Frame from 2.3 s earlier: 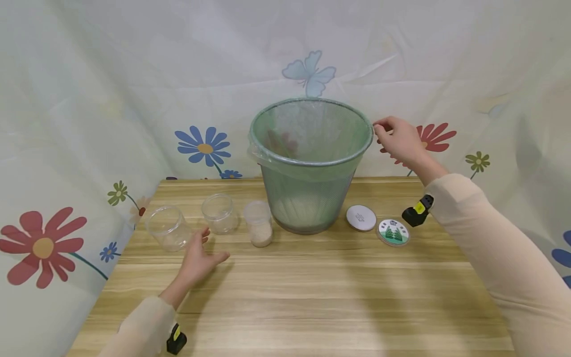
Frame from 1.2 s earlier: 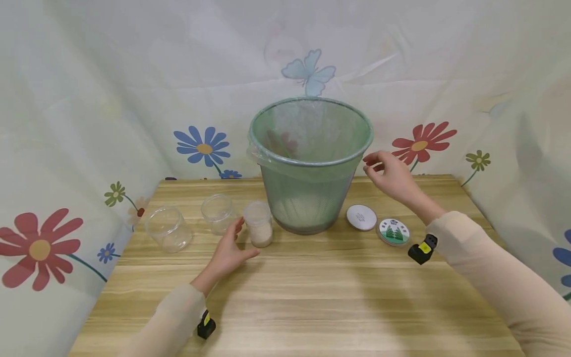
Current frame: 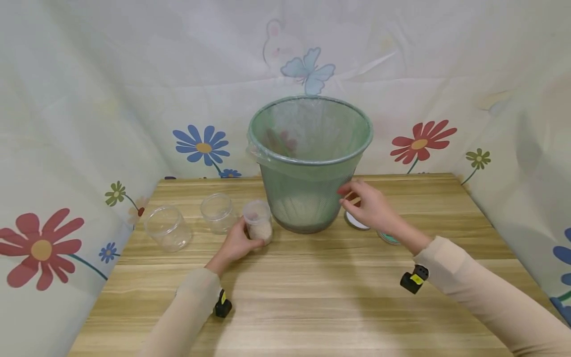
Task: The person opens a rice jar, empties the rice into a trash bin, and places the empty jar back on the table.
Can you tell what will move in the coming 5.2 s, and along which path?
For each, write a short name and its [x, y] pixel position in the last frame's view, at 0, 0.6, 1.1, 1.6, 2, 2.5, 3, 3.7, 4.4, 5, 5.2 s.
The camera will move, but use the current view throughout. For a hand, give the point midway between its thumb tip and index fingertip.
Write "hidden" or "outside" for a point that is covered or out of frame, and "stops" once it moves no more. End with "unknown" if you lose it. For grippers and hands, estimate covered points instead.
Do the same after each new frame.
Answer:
slim clear rice jar: [259, 225] [263, 227] [267, 229] [277, 230] [286, 229] [292, 226] [297, 223] stops
translucent jar lid: [256, 209] [264, 213] [275, 217] [289, 221] [301, 222] [310, 220] [318, 217] [321, 217] [322, 219] stops
left hand: [267, 228] [270, 231] [271, 234] [278, 234] [284, 232] [291, 231] [295, 228] stops
right hand: [343, 197] [340, 203] [334, 206] [323, 211] [319, 211] [315, 212] [318, 213] [320, 215] [321, 219] stops

